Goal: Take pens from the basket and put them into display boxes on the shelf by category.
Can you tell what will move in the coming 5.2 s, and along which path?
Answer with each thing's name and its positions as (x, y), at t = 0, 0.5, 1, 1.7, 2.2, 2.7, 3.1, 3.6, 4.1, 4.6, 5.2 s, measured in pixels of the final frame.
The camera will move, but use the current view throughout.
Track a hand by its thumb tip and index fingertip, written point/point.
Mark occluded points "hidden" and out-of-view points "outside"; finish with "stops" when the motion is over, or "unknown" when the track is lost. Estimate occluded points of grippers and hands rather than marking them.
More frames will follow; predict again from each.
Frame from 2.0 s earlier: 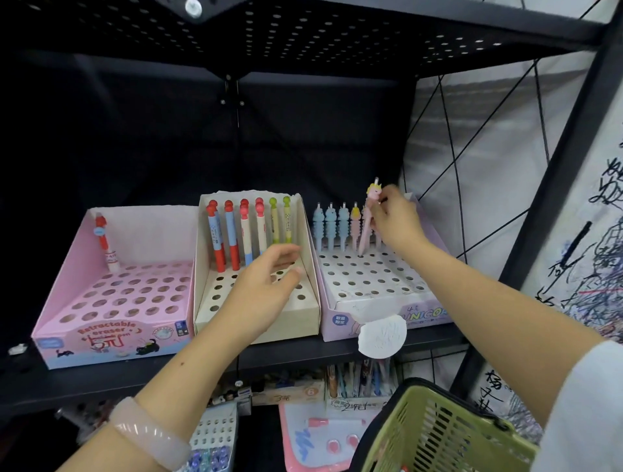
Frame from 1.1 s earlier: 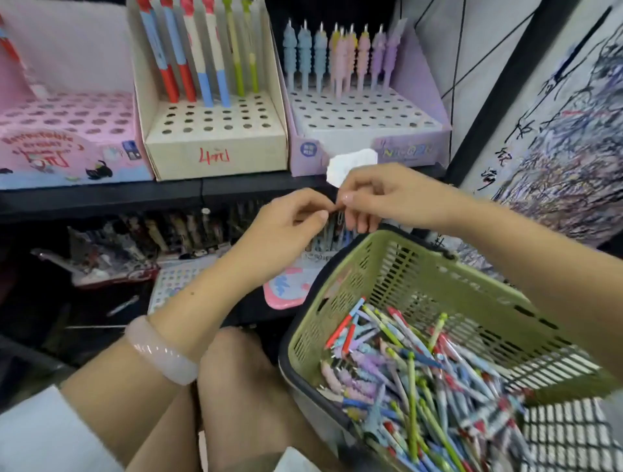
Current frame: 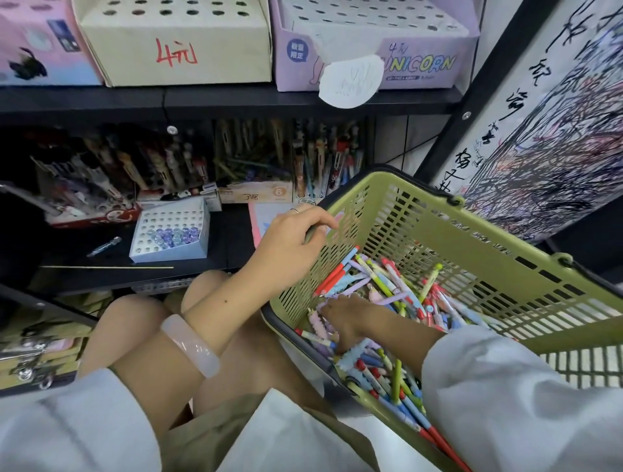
blue and white pen with red top: hidden hidden (355, 303) (407, 207) (407, 177) outside outside outside outside stops
purple unicorn pen: hidden hidden hidden (396, 298) (401, 266) (228, 115) outside outside outside outside outside
purple unicorn pen with blue mane: hidden hidden hidden hidden hidden (215, 128) outside outside outside outside outside
pink unicorn pen with yellow mane: hidden hidden hidden (407, 269) (391, 243) (209, 104) outside outside outside outside outside
purple unicorn pen: hidden hidden hidden (421, 297) (379, 275) (215, 157) (48, 71) (49, 78) (117, 44) (234, 3) (245, 17)
purple unicorn pen: hidden hidden hidden (391, 236) (382, 213) (186, 70) outside outside outside outside outside
left hand: (322, 222)/(338, 226) (322, 224)/(338, 226) (322, 223)/(338, 226) (429, 266)/(408, 216) (420, 252)/(412, 194) (256, 102)/(231, 16) outside outside outside outside outside
right hand: (338, 344)/(324, 310) (337, 354)/(325, 327) (349, 309)/(348, 298) (386, 206)/(387, 204) (416, 122)/(399, 145) outside outside outside outside outside outside

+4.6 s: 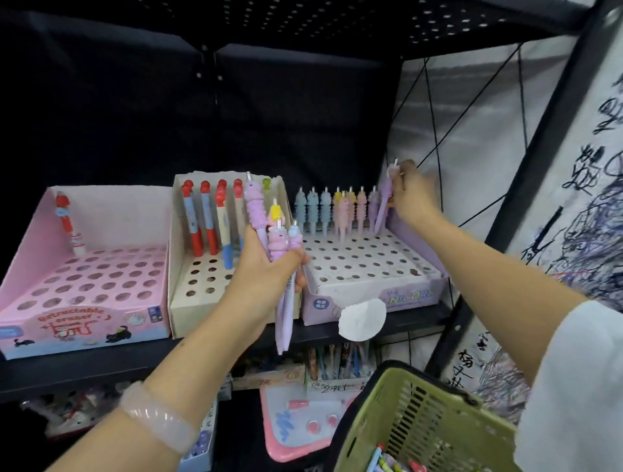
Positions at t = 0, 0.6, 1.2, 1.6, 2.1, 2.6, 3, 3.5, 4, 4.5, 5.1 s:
purple unicorn pen: (386, 199) (379, 214) stops
purple unicorn pen with blue mane: (290, 286) (296, 286) (361, 194) (399, 199) (391, 214) stops
pink unicorn pen with yellow mane: (277, 253) (282, 257) (288, 258) (290, 257) (285, 263) (298, 228) (365, 198) (362, 213) stops
purple unicorn pen: (279, 288) (285, 290) (288, 288) (284, 287) (274, 287) (279, 290) (265, 309) (253, 298) (262, 298) (383, 201) (386, 220)
purple unicorn pen: (261, 229) (267, 234) (274, 239) (277, 238) (266, 240) (269, 242) (255, 245) (236, 241) (244, 251) (261, 260) (271, 252)
left hand: (297, 246)/(290, 224) (303, 254)/(298, 236) (303, 248)/(300, 238) (302, 250)/(300, 246) (289, 249)/(292, 241) (296, 249)/(298, 246) (294, 253)/(278, 262) (280, 264)/(264, 263) (288, 269)/(284, 255) (265, 242)/(275, 269) (269, 251)/(285, 264)
right hand: (396, 170)/(392, 182) (384, 195)/(388, 200) (377, 160)/(373, 170) (404, 172)/(414, 171) (398, 202)/(400, 204) (298, 204)/(294, 217) (367, 175)/(372, 175) (357, 206)/(364, 217) (255, 258)/(259, 264) (387, 168)/(385, 172) (389, 210)/(393, 209)

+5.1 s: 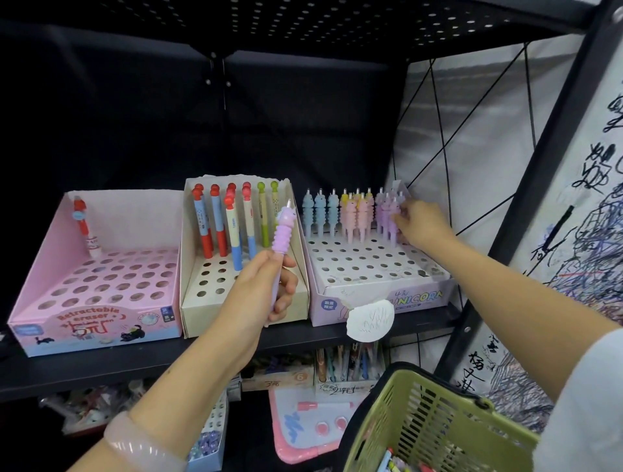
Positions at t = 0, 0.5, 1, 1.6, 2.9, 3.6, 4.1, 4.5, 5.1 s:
purple unicorn pen: (279, 253) (302, 226) (416, 206) (407, 215) stops
blue unicorn pen: hidden hidden hidden hidden hidden (440, 452) (398, 410) (327, 350) (331, 203)
red and white eraser pen: hidden hidden hidden hidden hidden outside (389, 458) (305, 388) (256, 303)
pink and white eraser pen: hidden hidden hidden hidden hidden hidden (373, 399) (288, 328) (240, 264)
red and white eraser pen: hidden hidden hidden hidden hidden hidden (367, 449) (282, 368) hidden
green and cream pen: hidden hidden hidden hidden hidden (443, 456) (383, 389) (298, 318) (227, 245)
left hand: (277, 252)/(293, 265) (291, 255)/(307, 250) (292, 260)/(301, 235) (303, 265)/(314, 246) outside outside/(420, 450) (413, 457)/(419, 440) (321, 361)/(327, 354) (255, 278)/(266, 287)
right hand: (396, 212)/(400, 210) (306, 204)/(301, 213) (421, 179)/(427, 173) (412, 202)/(414, 207) outside/(420, 468) (419, 456)/(416, 447) (367, 394)/(345, 383) (319, 302)/(325, 301) (337, 182)/(344, 185)

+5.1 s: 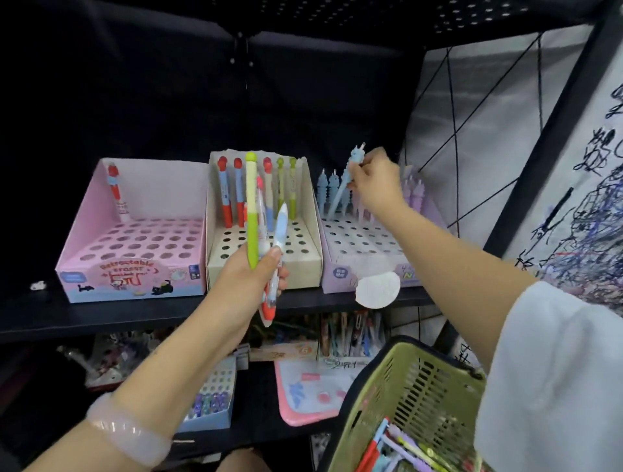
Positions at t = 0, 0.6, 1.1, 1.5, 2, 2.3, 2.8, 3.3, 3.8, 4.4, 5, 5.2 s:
blue unicorn pen: (346, 181) (332, 179) (325, 195) stops
red and white eraser pen: (275, 265) (269, 262) (261, 266) (248, 259) (224, 209) (188, 188) (120, 181) (142, 179) (135, 179) (127, 178) stops
pink and white eraser pen: (263, 229) (253, 230) (244, 234) (225, 237) (173, 235) (117, 214) (42, 209) (38, 240) (44, 223) (134, 164) (115, 192) (116, 199)
red and white eraser pen: hidden hidden hidden hidden hidden (93, 238) (19, 248) (15, 269) (18, 265) (37, 277) (29, 280) (30, 279)
green and cream pen: (252, 210) (241, 212) (228, 217) (203, 214) (152, 213) (102, 204) (11, 195) (19, 232) outside (14, 202) (16, 218) (15, 216)
left hand: (276, 242)/(285, 251) (267, 241)/(278, 249) (260, 245)/(271, 252) (241, 235)/(256, 231) (186, 239)/(200, 249) (136, 236)/(135, 246) (63, 224)/(67, 228) (45, 257)/(52, 264) (33, 228)/(68, 239) (44, 229)/(70, 236) (39, 242)/(66, 247) (38, 241)/(68, 245)
right hand: (352, 161)/(359, 165) (335, 155)/(344, 158) (322, 193)/(332, 195) (263, 251)/(249, 240) (221, 192)/(204, 180) (186, 157)/(167, 140) (116, 141)/(113, 147) (129, 157)/(138, 157) (49, 165)/(49, 181) (138, 127)/(137, 125) (104, 164)/(113, 170) (112, 182)/(124, 196)

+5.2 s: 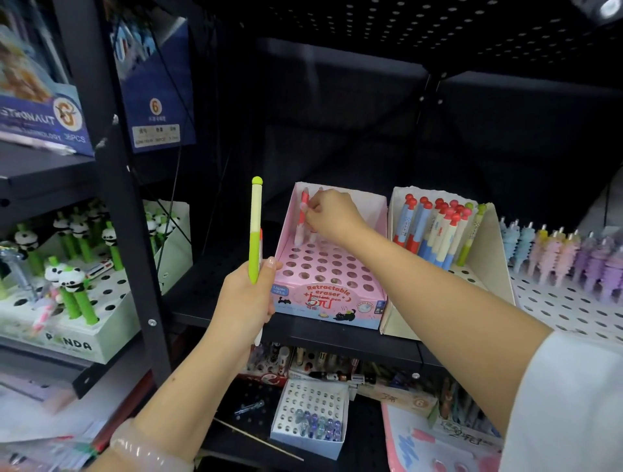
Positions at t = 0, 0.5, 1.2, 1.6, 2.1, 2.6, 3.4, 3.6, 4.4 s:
red and white eraser pen: (259, 287) (277, 281) (323, 210) (314, 225) stops
green and cream pen: (255, 230) (264, 218) (264, 233) (262, 236) (366, 218) (462, 232) (443, 238) stops
left hand: (265, 254)/(283, 261) (281, 239)/(305, 257) (270, 252)/(289, 255) (265, 253)/(284, 257) (372, 254)/(377, 251) (439, 277)/(446, 253) outside outside outside
right hand: (306, 205)/(308, 218) (271, 220)/(257, 232) (315, 179)/(335, 186) (305, 215)/(322, 213) (386, 198)/(384, 209) (478, 224)/(485, 225) outside outside outside

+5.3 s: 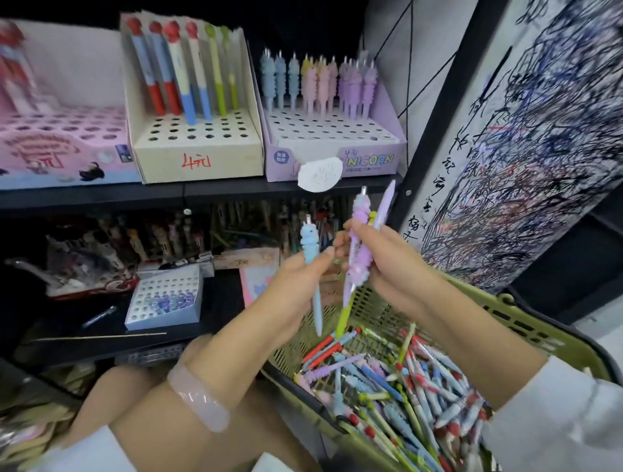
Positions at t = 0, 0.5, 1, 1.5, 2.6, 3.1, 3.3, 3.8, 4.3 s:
purple unicorn pen: (373, 236) (291, 202) (263, 150) (367, 67) (356, 85) stops
green and cream pen: (354, 279) (274, 250) (244, 201) (266, 145) (230, 145) (239, 49) (236, 43) (234, 53) (229, 66)
blue unicorn pen: (313, 274) (254, 247) (222, 199) (244, 147) (204, 148) (130, 152) (128, 156) (132, 156) (163, 145)
purple unicorn pen with blue mane: (355, 245) (272, 211) (238, 164) (260, 109) (215, 102) (138, 96) (140, 103) (147, 102) (178, 92)
left hand: (332, 247)/(346, 252) (286, 207)/(289, 231) (253, 156)/(258, 175) (270, 116)/(284, 127) (226, 111)/(240, 109) (147, 111)/(164, 118) (145, 112)/(158, 117) (150, 113)/(163, 117) (182, 103)/(195, 106)
right hand: (348, 222)/(341, 231) (269, 173)/(262, 201) (273, 169)/(260, 156) (373, 44)/(377, 52) (222, 83)/(228, 98) outside/(251, 1) outside (226, 0)/(246, 8) (232, 35)/(232, 30)

